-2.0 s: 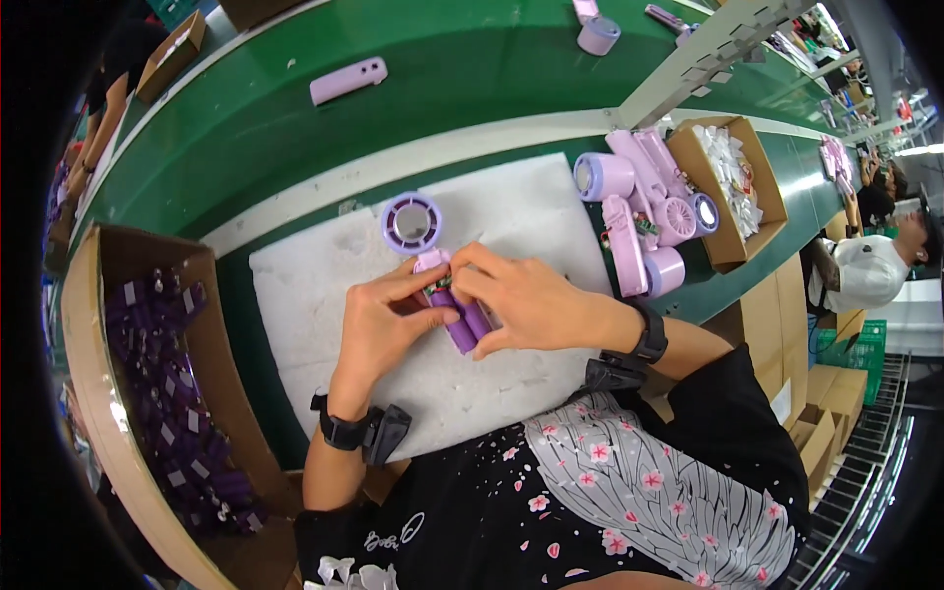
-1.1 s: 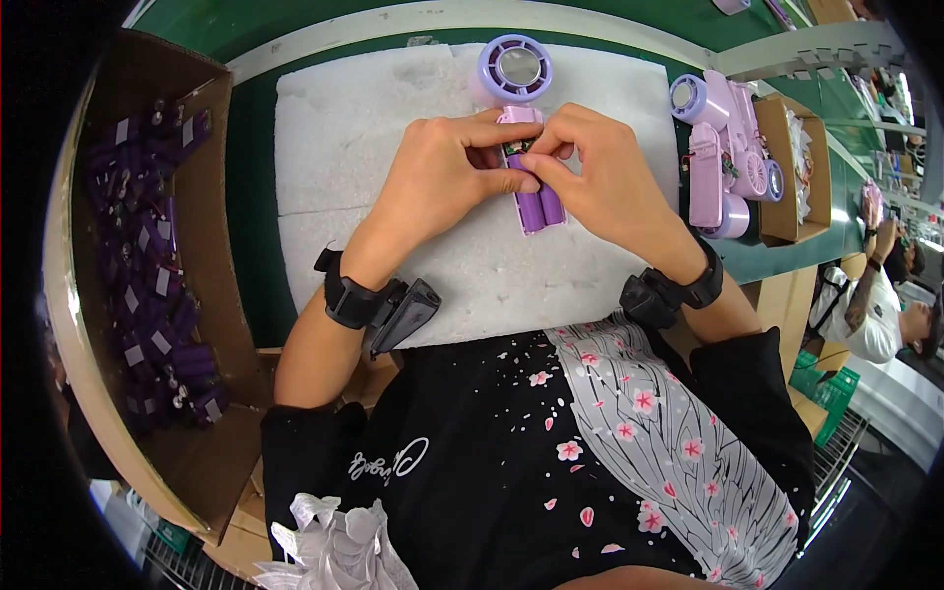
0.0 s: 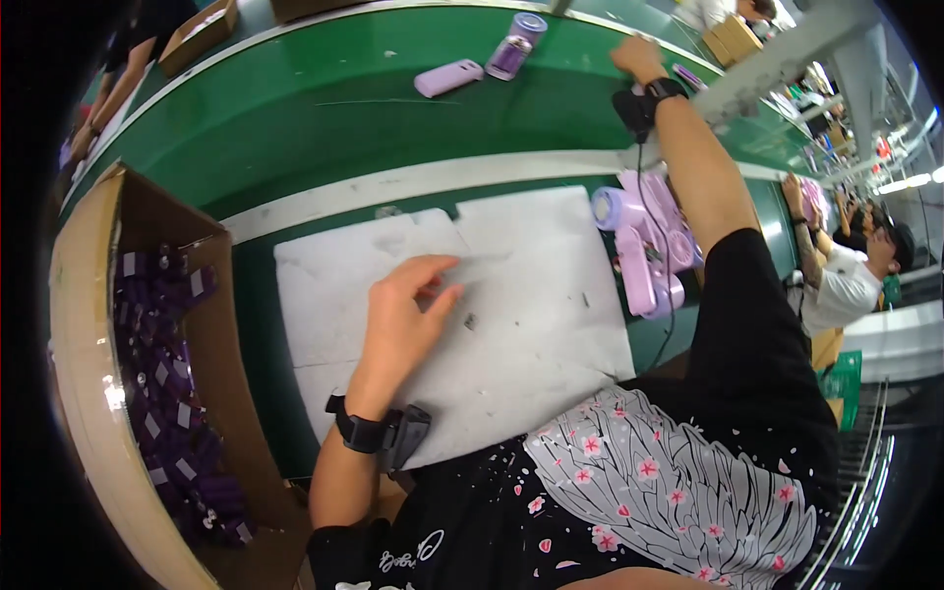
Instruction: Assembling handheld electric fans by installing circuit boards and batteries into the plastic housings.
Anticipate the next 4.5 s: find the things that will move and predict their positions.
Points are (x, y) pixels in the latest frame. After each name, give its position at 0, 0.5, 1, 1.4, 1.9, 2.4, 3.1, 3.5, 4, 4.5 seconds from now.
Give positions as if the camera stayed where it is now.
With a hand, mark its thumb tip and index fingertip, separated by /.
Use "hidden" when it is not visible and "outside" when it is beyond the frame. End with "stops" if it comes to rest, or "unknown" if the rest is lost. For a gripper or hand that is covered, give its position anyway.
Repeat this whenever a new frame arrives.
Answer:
pink fan housing with lilac head: hidden hidden (495, 282) (479, 306) (468, 291) (489, 279) (505, 294) stops
purple battery pack with wires: hidden hidden hidden (228, 283) (562, 312) (521, 283) (536, 329) (540, 330) (534, 328) (550, 339)
left hand: (451, 292)/(449, 261) (492, 279)/(492, 254) (226, 274)/(224, 240) (237, 296)/(228, 257) (458, 311)/(459, 250) (463, 305)/(463, 268) (471, 328)/(473, 312) (471, 335)/(473, 319) (463, 334)/(488, 313) (489, 346)/(500, 324)
right hand: (615, 56)/(625, 50) (648, 51)/(663, 47) (545, 209)/(487, 195) (591, 257)/(549, 220) (523, 304)/(530, 291) (496, 297)/(510, 275) (505, 322)/(520, 317) (507, 323)/(519, 318) (508, 325)/(514, 317) (524, 335)/(528, 329)

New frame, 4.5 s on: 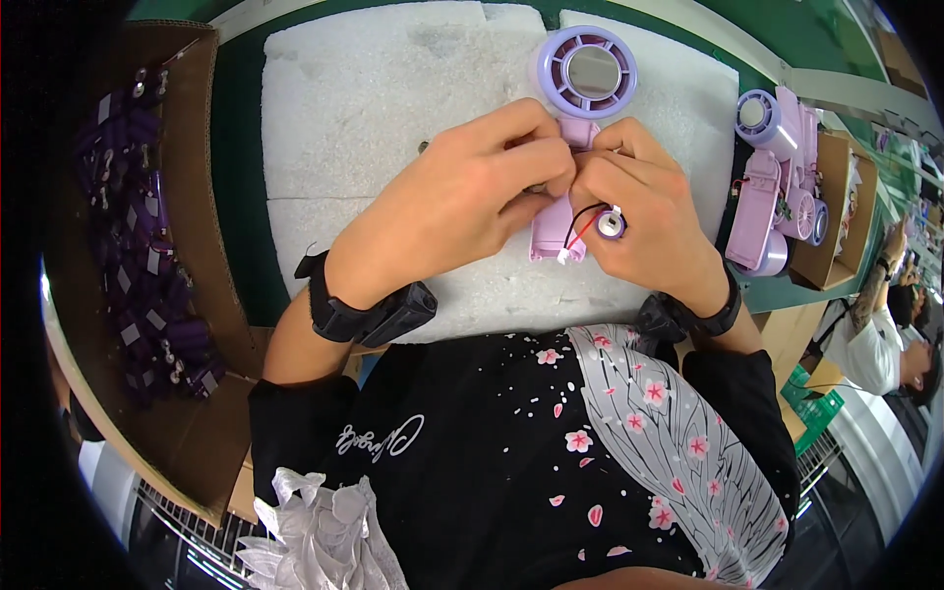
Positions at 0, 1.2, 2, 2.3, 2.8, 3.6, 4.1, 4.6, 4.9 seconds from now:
pink fan housing with lilac head: (575, 139) (570, 136) (570, 134) (570, 133) (570, 130) (561, 122) stops
purple battery pack with wires: (611, 223) (626, 192) (633, 186) (634, 186) (644, 165) (643, 182) (650, 172) (646, 217) (641, 166)
left hand: (531, 203)/(556, 183) (540, 166)/(574, 118) (539, 168)/(558, 130) (537, 163)/(554, 130) (530, 153)/(563, 135) (550, 156)/(567, 122) (561, 143)/(567, 121) (553, 159)/(566, 123) (555, 148)/(565, 122)
right hand: (580, 203)/(588, 200) (590, 162)/(584, 140) (586, 157)/(590, 137) (585, 155)/(589, 132) (588, 148)/(599, 126) (590, 153)/(595, 148) (594, 144)/(598, 144) (598, 143)/(594, 165) (588, 148)/(591, 152)

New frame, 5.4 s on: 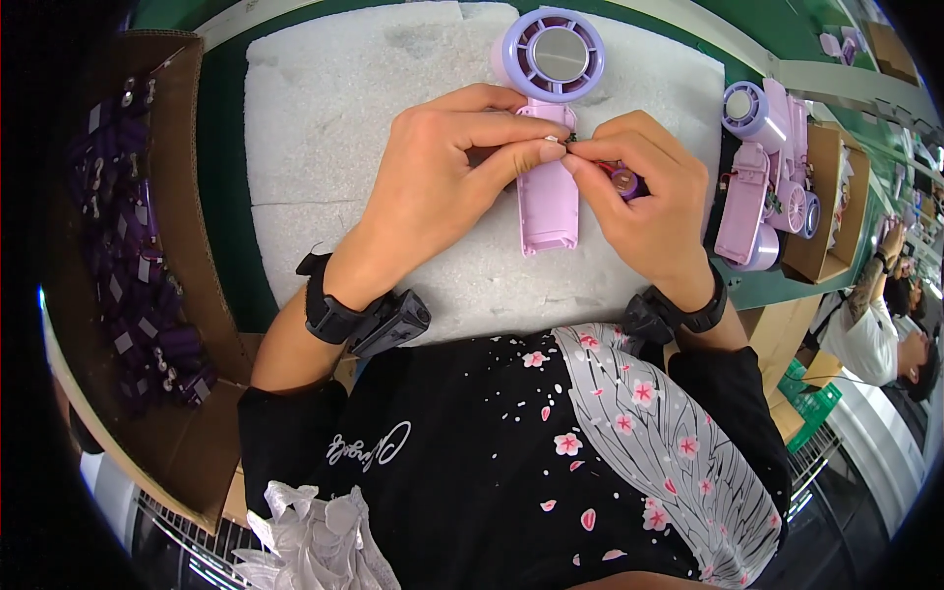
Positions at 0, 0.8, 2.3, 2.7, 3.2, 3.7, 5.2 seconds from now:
pink fan housing with lilac head: (550, 128) (554, 131) (556, 128) (556, 131) (551, 126) (525, 103) (526, 102)
purple battery pack with wires: (625, 181) (609, 201) (618, 174) (611, 178) (612, 174) (612, 170) (589, 143)
left hand: (547, 154)/(553, 128) (522, 167)/(558, 130) (529, 169)/(564, 129) (529, 166)/(562, 135) (522, 157)/(559, 124) (490, 143)/(531, 101) (500, 130)/(531, 96)
right hand: (574, 162)/(580, 150) (559, 184)/(569, 175) (568, 159)/(579, 122) (564, 165)/(564, 121) (571, 181)/(564, 111) (606, 200)/(585, 130) (608, 165)/(616, 155)

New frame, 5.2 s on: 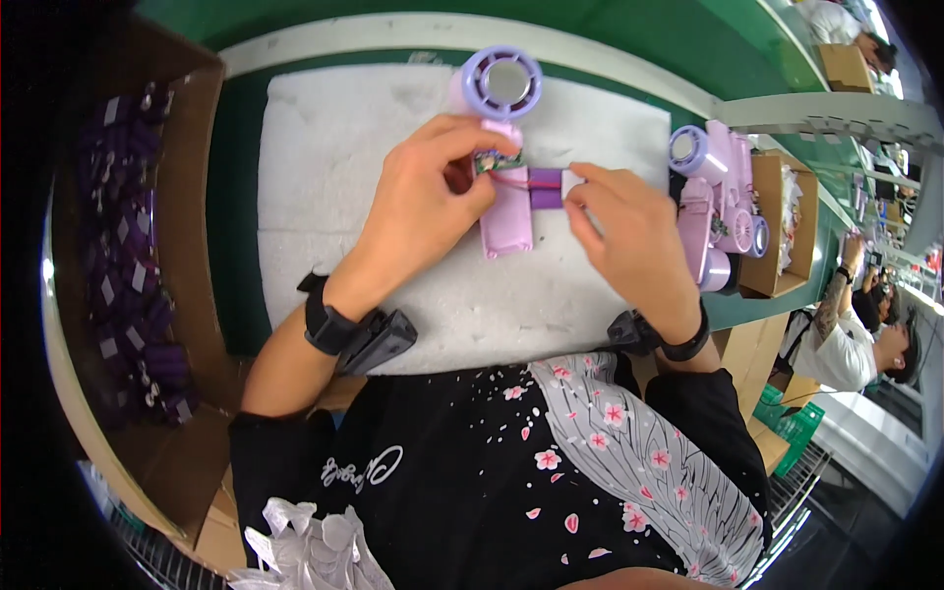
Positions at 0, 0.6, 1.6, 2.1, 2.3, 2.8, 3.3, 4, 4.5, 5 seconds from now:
pink fan housing with lilac head: (503, 153) (493, 153) (495, 152) (494, 155) (497, 155) (498, 156) (507, 164) (516, 167) (510, 160) (514, 184)
purple battery pack with wires: (558, 189) (554, 183) (558, 235) (551, 255) (556, 249) (518, 236) (513, 229) (518, 229) (508, 216) (512, 241)
left hand: (480, 178)/(508, 147) (476, 178)/(497, 147) (472, 177)/(500, 143) (486, 185)/(503, 145) (495, 186)/(510, 149) (490, 180)/(506, 149) (490, 185)/(517, 156) (498, 194)/(523, 162) (491, 217)/(514, 155) (498, 230)/(519, 171)
right hand: (575, 208)/(581, 199) (630, 180)/(636, 171) (549, 239)/(542, 221) (566, 309)/(525, 187) (566, 315)/(530, 188) (527, 277)/(518, 191) (523, 265)/(519, 205) (527, 262)/(538, 226) (508, 251)/(523, 198) (521, 227)/(515, 198)

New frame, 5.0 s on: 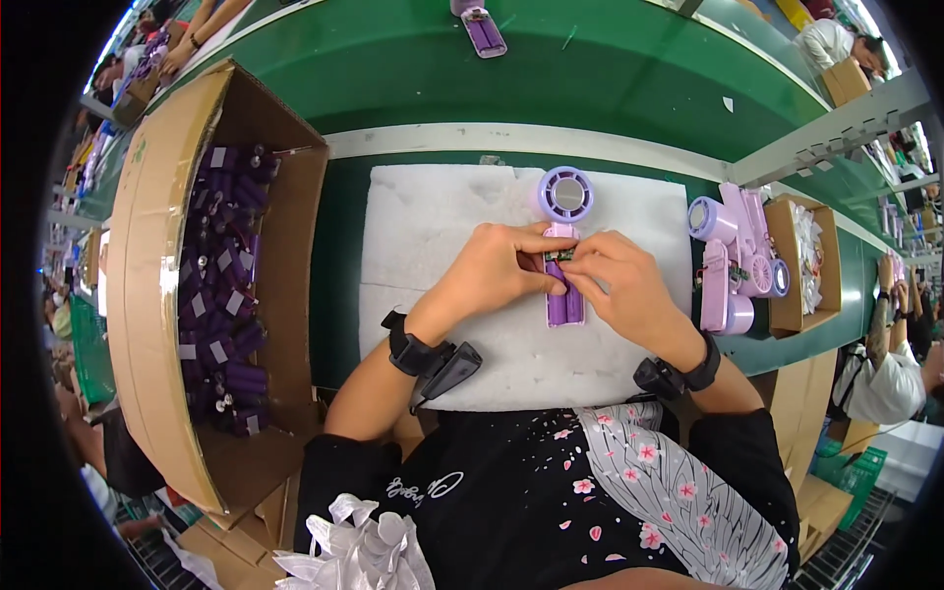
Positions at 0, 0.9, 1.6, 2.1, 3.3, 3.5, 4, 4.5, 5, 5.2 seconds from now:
pink fan housing with lilac head: (563, 246) (622, 20) stops
purple battery pack with wires: (565, 295) (624, 34) (624, 34) (624, 34) hidden hidden hidden hidden hidden hidden
purple battery pack with wires: hidden hidden hidden (253, 182) (581, 283) (571, 280) (528, 245) (545, 235) (562, 256) (559, 259)
pink fan housing with lilac head: (714, 261) (714, 261) (714, 261) (714, 261) (714, 261) (714, 261) (712, 248) (598, 238) (598, 223) (598, 223)
left hand: (553, 290)/(569, 238) (284, 162)/(258, 140) (222, 206)/(219, 193) (257, 188)/(250, 174) (576, 258)/(583, 227) (550, 237)/(566, 226) (494, 185)/(517, 183) (510, 188)/(532, 184) (527, 200)/(545, 203) (519, 202)/(537, 205)
right hand: (573, 285)/(566, 260) (594, 287)/(597, 236) (563, 304)/(563, 261) unknown

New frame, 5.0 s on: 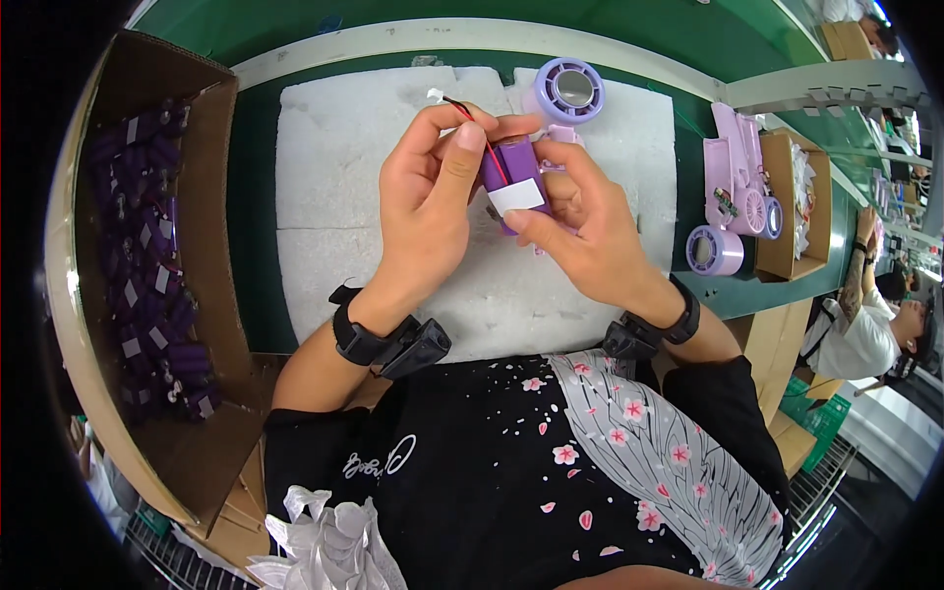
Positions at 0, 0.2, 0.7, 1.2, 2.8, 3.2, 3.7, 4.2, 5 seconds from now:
purple battery pack with wires: (515, 183) (511, 186) (507, 217) (491, 213) (451, 221) (464, 223) (443, 212) (538, 247) (577, 205)
left hand: (469, 119)/(493, 121) (459, 122)/(483, 124) (460, 131)/(483, 129) (472, 153)/(473, 141) (432, 184)/(430, 170) (456, 198)/(445, 183) (391, 177)/(388, 153) (540, 247)/(549, 221) (520, 201)/(530, 174)
right hand: (512, 225)/(516, 157) (520, 223)/(515, 157) (523, 252)/(486, 188) (502, 244)/(510, 234) (456, 260)/(469, 238) (479, 256)/(485, 245) (737, 166)/(739, 169) (513, 265)/(519, 204) (554, 195)/(559, 170)

